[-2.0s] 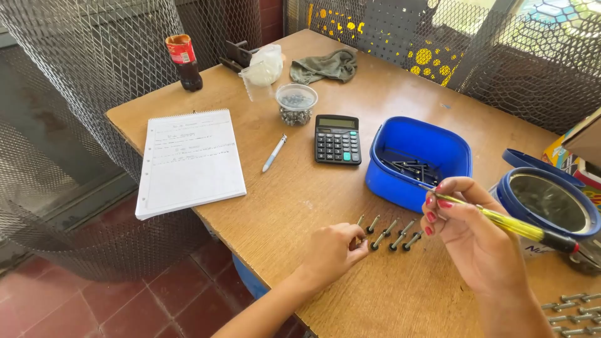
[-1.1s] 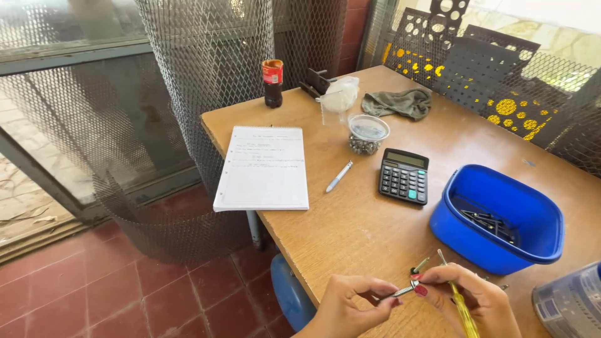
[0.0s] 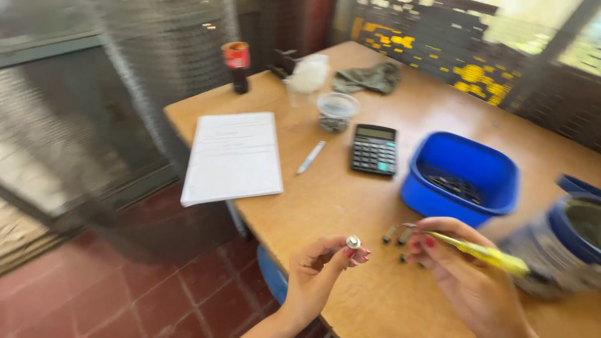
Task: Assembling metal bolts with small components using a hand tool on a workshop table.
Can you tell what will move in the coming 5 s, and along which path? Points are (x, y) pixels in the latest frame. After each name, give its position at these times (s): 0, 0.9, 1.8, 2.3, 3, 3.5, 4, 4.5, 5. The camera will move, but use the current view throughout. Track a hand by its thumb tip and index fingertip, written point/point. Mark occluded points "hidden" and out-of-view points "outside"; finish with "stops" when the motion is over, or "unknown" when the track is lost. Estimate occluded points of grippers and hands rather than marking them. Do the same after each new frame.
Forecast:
yellow screwdriver with black and red cap: (479, 252) (566, 314) outside outside outside outside outside outside outside
metal bolt with black washer: (353, 248) (470, 308) outside outside outside outside outside outside outside
left hand: (350, 251)/(356, 246) (475, 300)/(489, 301) outside outside outside outside outside stops
right hand: (429, 245)/(420, 227) (504, 300)/(503, 294) outside outside outside outside outside outside outside

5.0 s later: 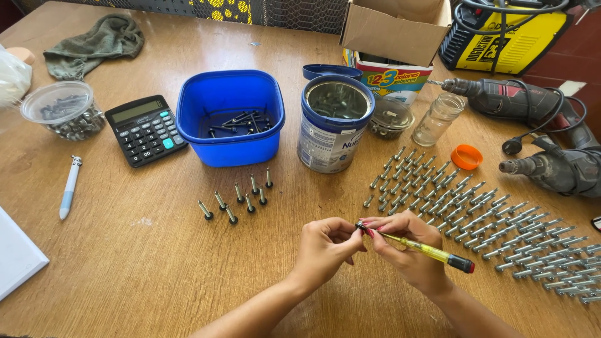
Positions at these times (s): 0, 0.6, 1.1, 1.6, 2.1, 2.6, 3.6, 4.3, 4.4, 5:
left hand: (365, 233)/(365, 238) (361, 233)/(360, 239) (362, 235)/(360, 244) (364, 235)/(359, 243) (360, 226)/(363, 237) (360, 229)/(359, 239) (363, 234)/(357, 241) (360, 231)/(353, 240) (361, 233)/(354, 240) (365, 241)/(356, 245)

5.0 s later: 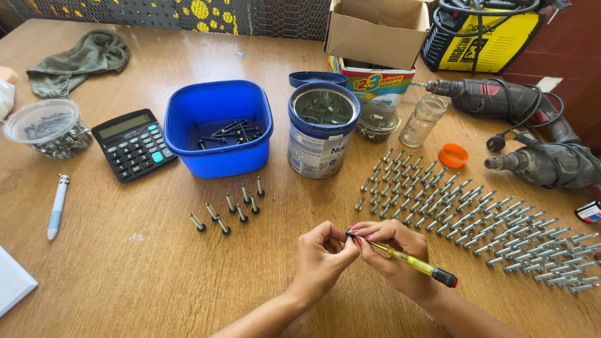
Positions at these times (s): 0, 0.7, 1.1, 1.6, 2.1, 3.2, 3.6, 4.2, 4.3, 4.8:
left hand: (356, 244)/(347, 249) (353, 238)/(349, 249) (355, 241)/(345, 252) (352, 234)/(351, 246) (353, 237)/(343, 249) (345, 229)/(347, 241) (351, 234)/(343, 245) (353, 238)/(345, 247) (354, 240)/(344, 248) (348, 234)/(353, 247)

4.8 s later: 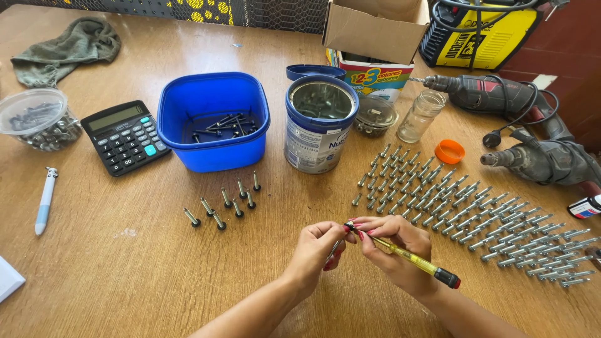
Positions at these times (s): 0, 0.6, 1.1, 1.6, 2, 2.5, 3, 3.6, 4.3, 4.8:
yellow screwdriver with black and red cap: (408, 255) (407, 255) (409, 256) (408, 255) (408, 257) (411, 255) (411, 255) (410, 255) (412, 256) (415, 241)
left hand: (346, 229)/(351, 243) (352, 233)/(344, 244) (351, 231)/(350, 240) (350, 231)/(345, 240) (353, 233)/(344, 241) (347, 226)/(359, 241) (350, 229)/(355, 241) (355, 234)/(351, 244) (355, 232)/(354, 244) (353, 234)/(365, 243)
right hand: (360, 241)/(370, 239) (358, 241)/(370, 239) (361, 241)/(373, 240) (359, 241)/(371, 239) (360, 242)/(371, 240) (363, 240)/(373, 238) (362, 241)/(373, 238) (360, 241)/(372, 238) (364, 239)/(375, 239) (369, 232)/(380, 230)

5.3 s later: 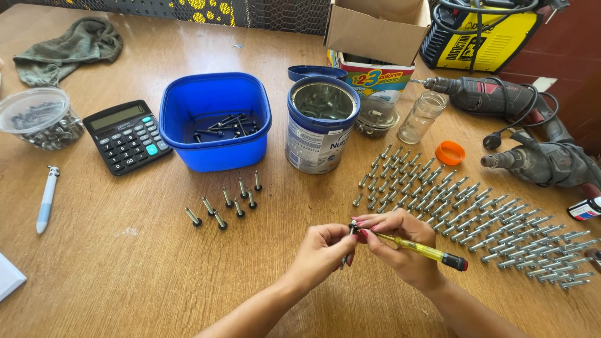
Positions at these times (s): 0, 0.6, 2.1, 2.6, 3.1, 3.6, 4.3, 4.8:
metal bolt with black washer: (347, 245) (350, 238) (347, 237) (344, 243) (348, 233) (348, 233) (344, 242) (351, 228)
left hand: (358, 236)/(353, 255) (357, 232)/(359, 256) (353, 232)/(343, 260) (349, 232)/(344, 254) (355, 236)/(335, 258) (355, 230)/(343, 259) (349, 229)/(344, 255) (357, 232)/(337, 254)

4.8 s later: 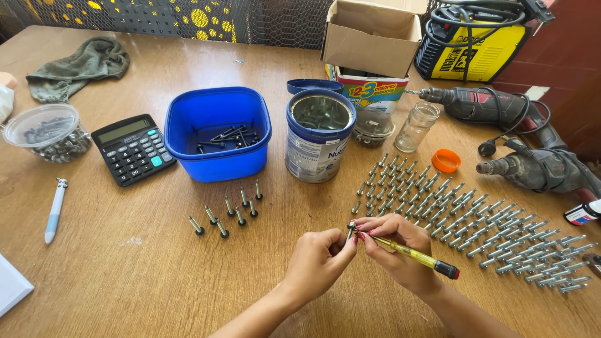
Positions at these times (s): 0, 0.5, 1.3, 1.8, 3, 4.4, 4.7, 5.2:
yellow screwdriver with black and red cap: (408, 252) (410, 251) (407, 250) (408, 248) (411, 247) (409, 247) (412, 247) (398, 236)
metal bolt with black washer: (349, 236) (349, 238) (348, 237) (347, 239) (342, 248) (349, 235) (348, 236) (343, 225)
left hand: (356, 240)/(336, 261) (353, 235)/(353, 264) (353, 241)/(335, 264) (351, 236)/(358, 259) (346, 231)/(356, 255) (354, 241)/(349, 270) (349, 234)/(357, 270) (346, 227)/(360, 239)
right hand: (363, 239)/(373, 240) (363, 239)/(375, 240) (360, 238)/(369, 240) (363, 238)/(372, 239) (366, 241)/(374, 238) (365, 238)/(370, 236) (367, 239)/(373, 235) (362, 230)/(353, 229)

